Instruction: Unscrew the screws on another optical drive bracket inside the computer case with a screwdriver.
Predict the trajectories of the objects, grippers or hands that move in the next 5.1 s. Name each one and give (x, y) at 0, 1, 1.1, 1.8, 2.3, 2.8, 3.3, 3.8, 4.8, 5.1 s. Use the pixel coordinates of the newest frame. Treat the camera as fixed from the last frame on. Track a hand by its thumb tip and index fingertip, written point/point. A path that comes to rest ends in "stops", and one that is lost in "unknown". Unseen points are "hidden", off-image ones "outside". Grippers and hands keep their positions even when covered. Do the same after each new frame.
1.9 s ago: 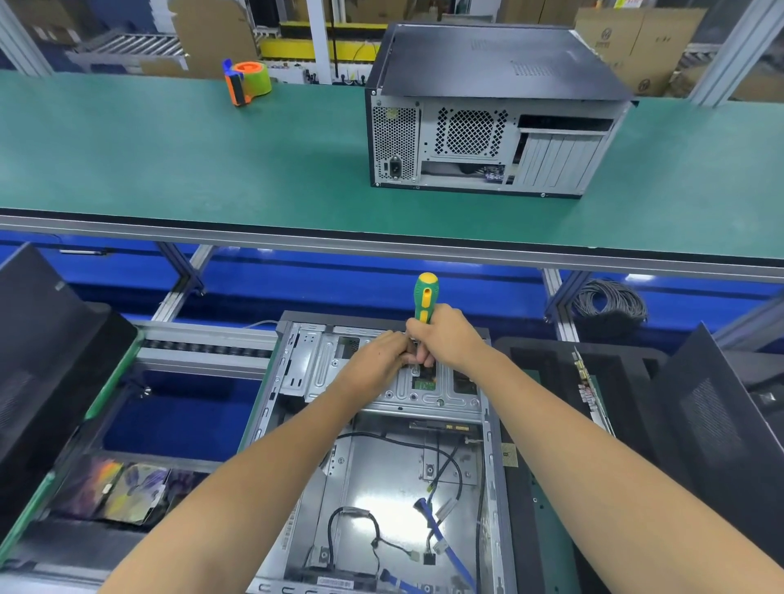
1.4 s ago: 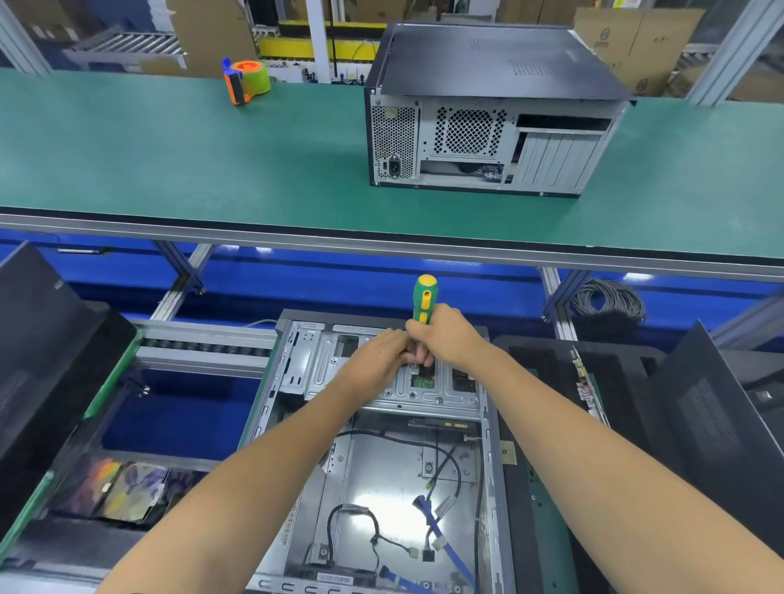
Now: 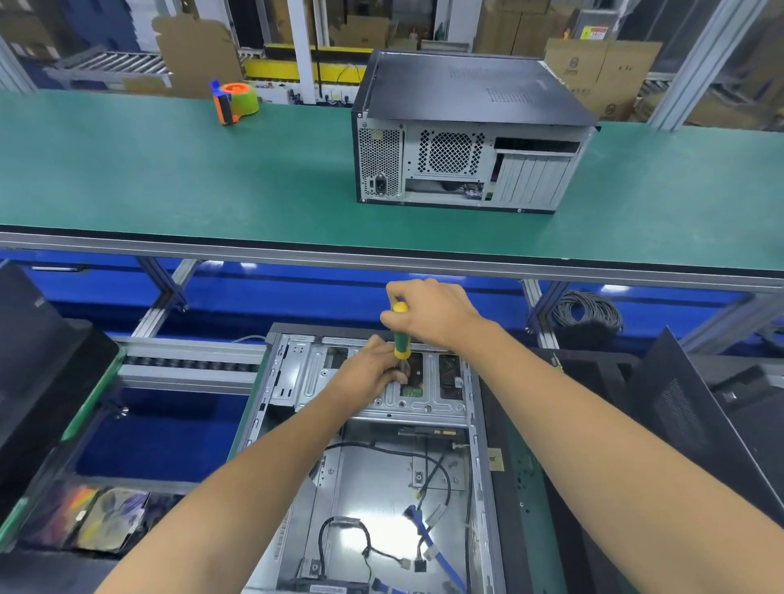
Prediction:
green and yellow screwdriver: (402, 342) (412, 352) (413, 348) (415, 347) (408, 343) (410, 349) (412, 346) (412, 352) (421, 339) (437, 349)
left hand: (403, 375)/(401, 376) (418, 386)/(404, 372) (418, 386)/(404, 373) (414, 385)/(403, 371) (409, 385)/(404, 373) (409, 383)/(403, 372) (409, 383)/(402, 372) (409, 383)/(403, 372) (402, 383)/(401, 374) (402, 378)/(401, 377)
right hand: (389, 315)/(408, 314) (399, 333)/(403, 319) (393, 317)/(405, 313) (397, 316)/(411, 314) (404, 332)/(394, 316) (403, 331)/(396, 318) (397, 314)/(406, 313) (400, 332)/(397, 312) (426, 315)/(421, 316) (442, 323)/(437, 324)

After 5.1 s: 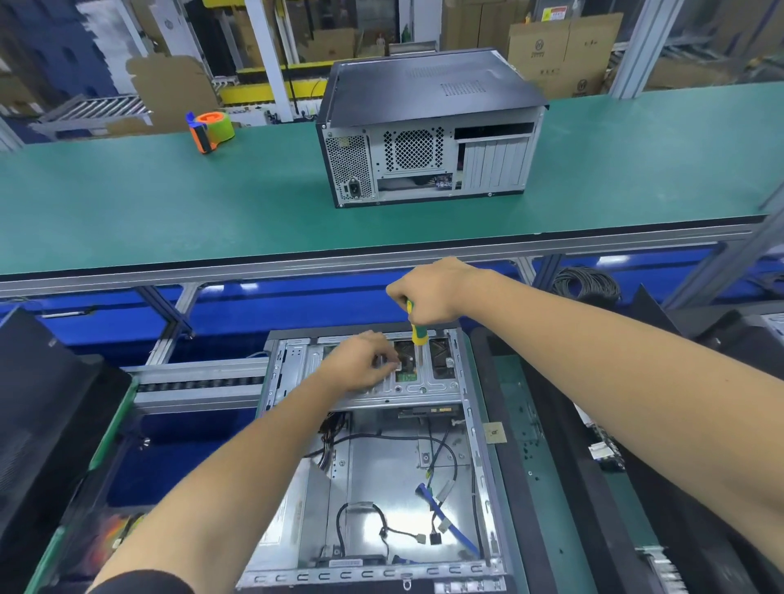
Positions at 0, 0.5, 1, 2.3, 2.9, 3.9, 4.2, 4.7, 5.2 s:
green and yellow screwdriver: (419, 331) (431, 342) (438, 344) (453, 320) (453, 320) (453, 326) (452, 329) (460, 328) (454, 326)
left hand: (395, 366)/(395, 364) (391, 363)/(389, 359) (388, 360)/(388, 357) (442, 347)/(451, 354) (442, 346)/(450, 357) (452, 359)/(444, 355) (453, 362)/(443, 360) stops
right hand: (420, 306)/(415, 308) (432, 320)/(428, 320) (441, 322)/(435, 322) (441, 297)/(455, 298) (439, 295)/(449, 300) (432, 302)/(431, 293) (450, 311)/(438, 307) (441, 298)/(456, 293) (449, 304)/(449, 302)

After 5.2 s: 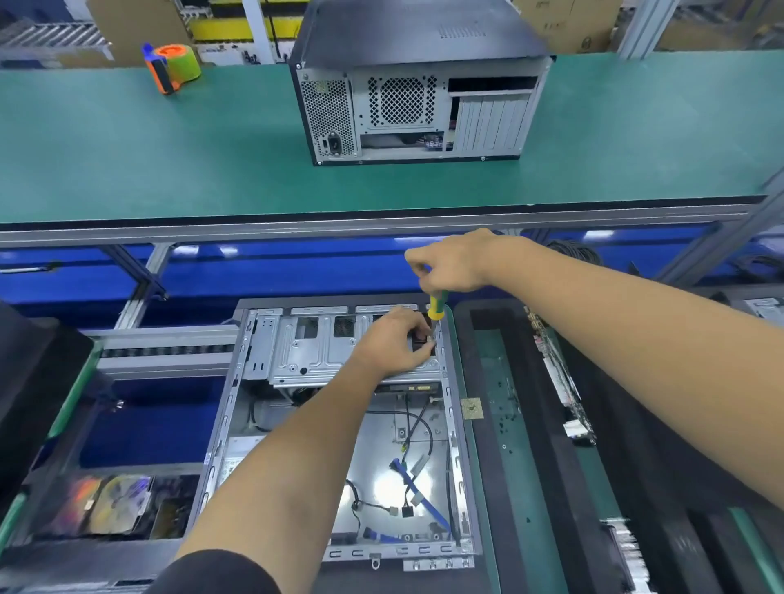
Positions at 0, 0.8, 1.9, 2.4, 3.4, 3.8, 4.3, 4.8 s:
right hand: (433, 279)/(433, 277) (437, 282)/(424, 276) (439, 282)/(425, 278) (429, 284)/(427, 277) (430, 285)/(441, 279) (435, 281)/(441, 280) (452, 289)/(433, 288) (455, 287)/(438, 286)

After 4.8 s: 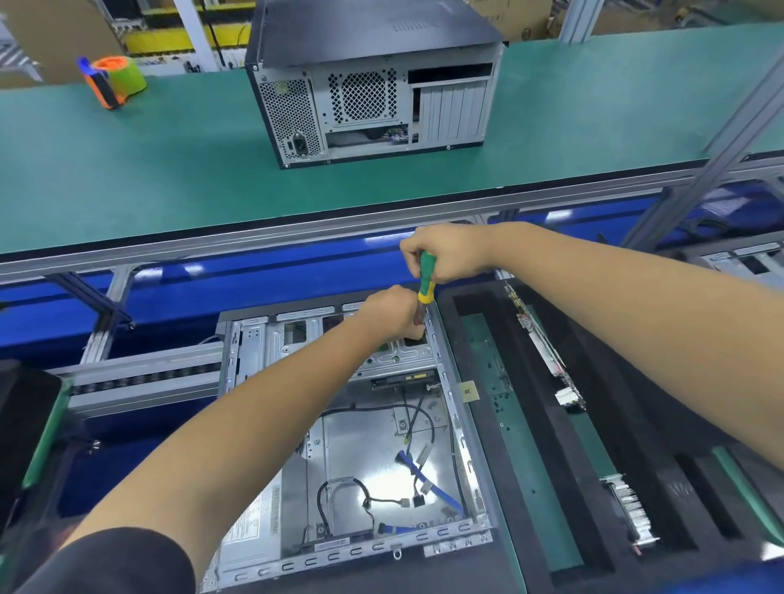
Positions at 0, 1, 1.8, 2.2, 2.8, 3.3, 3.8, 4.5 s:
right hand: (440, 273)/(424, 275) (444, 268)/(429, 276) (440, 274)/(437, 267) (419, 264)/(426, 269) (412, 265)/(423, 262) (426, 279)/(410, 266) (406, 269)/(412, 271) (415, 266)/(413, 264)

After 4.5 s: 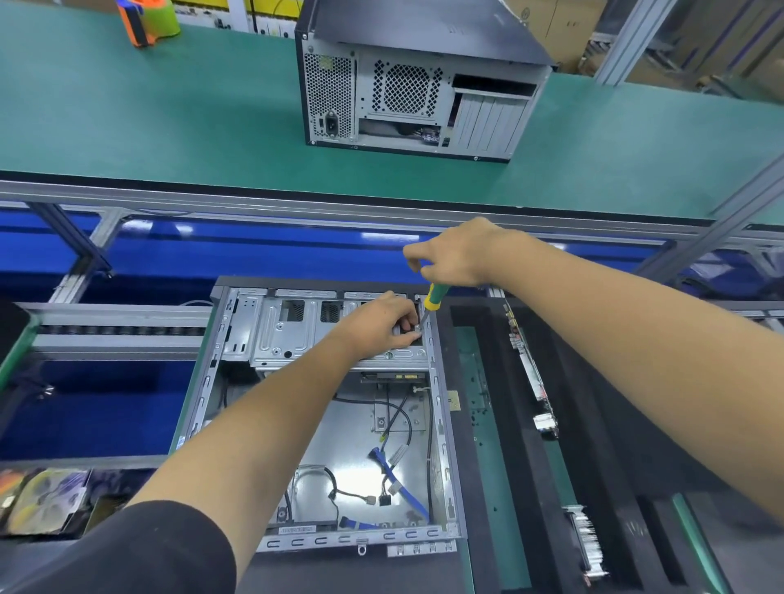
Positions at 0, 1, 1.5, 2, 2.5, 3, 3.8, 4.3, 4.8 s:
green and yellow screwdriver: (436, 295) (433, 298) (438, 286) (463, 299) (468, 301) (452, 314) (496, 407) (585, 480) (590, 486)
left hand: (418, 336)/(412, 326) (416, 329)/(414, 325) (415, 325)/(413, 321) (409, 320)/(405, 319) (416, 302)/(408, 296) (396, 340)/(391, 334) (459, 464)/(454, 458) (511, 520)/(522, 517) (498, 532)/(510, 524)
right hand: (430, 267)/(427, 265) (422, 279)/(417, 270) (455, 274)/(435, 270) (477, 288)/(460, 284) (481, 293)/(466, 286) (459, 307)/(456, 298) (496, 378)/(508, 378) (584, 451)/(602, 453) (587, 453)/(602, 453)

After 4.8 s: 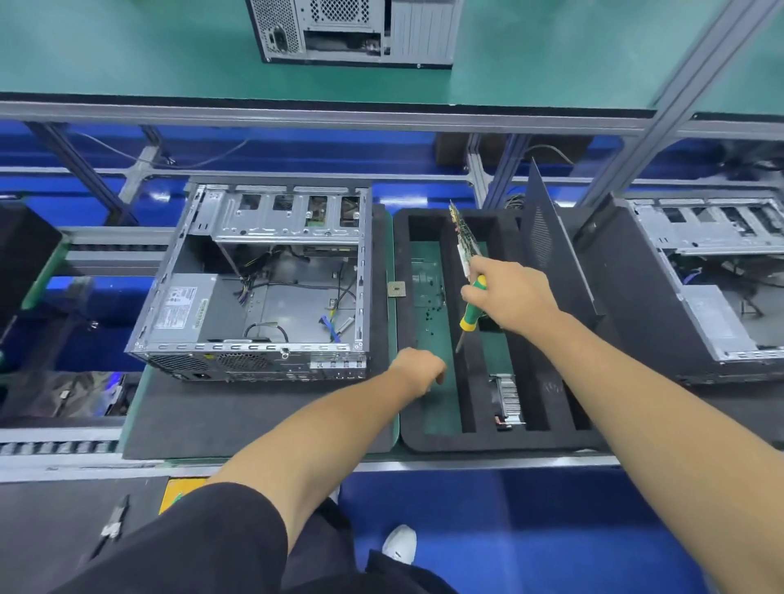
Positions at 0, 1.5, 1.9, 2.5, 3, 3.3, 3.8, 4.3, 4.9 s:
green and yellow screwdriver: (472, 314) (350, 178) (348, 177) (352, 185) stops
left hand: (420, 379)/(435, 377) (350, 210)/(351, 216) (349, 211)/(351, 217) (358, 223)/(353, 219) (357, 232)/(354, 224) (357, 234)/(351, 225) (356, 233)/(351, 224) (360, 232)/(355, 223) (369, 239)/(352, 218)
right hand: (469, 287)/(483, 287) (340, 147)/(353, 148) (340, 147)/(352, 148) (347, 165)/(349, 161) (336, 163)/(347, 162) (353, 168)/(348, 166) (357, 173)/(346, 168) (345, 172)/(341, 162) (338, 157)/(342, 162)

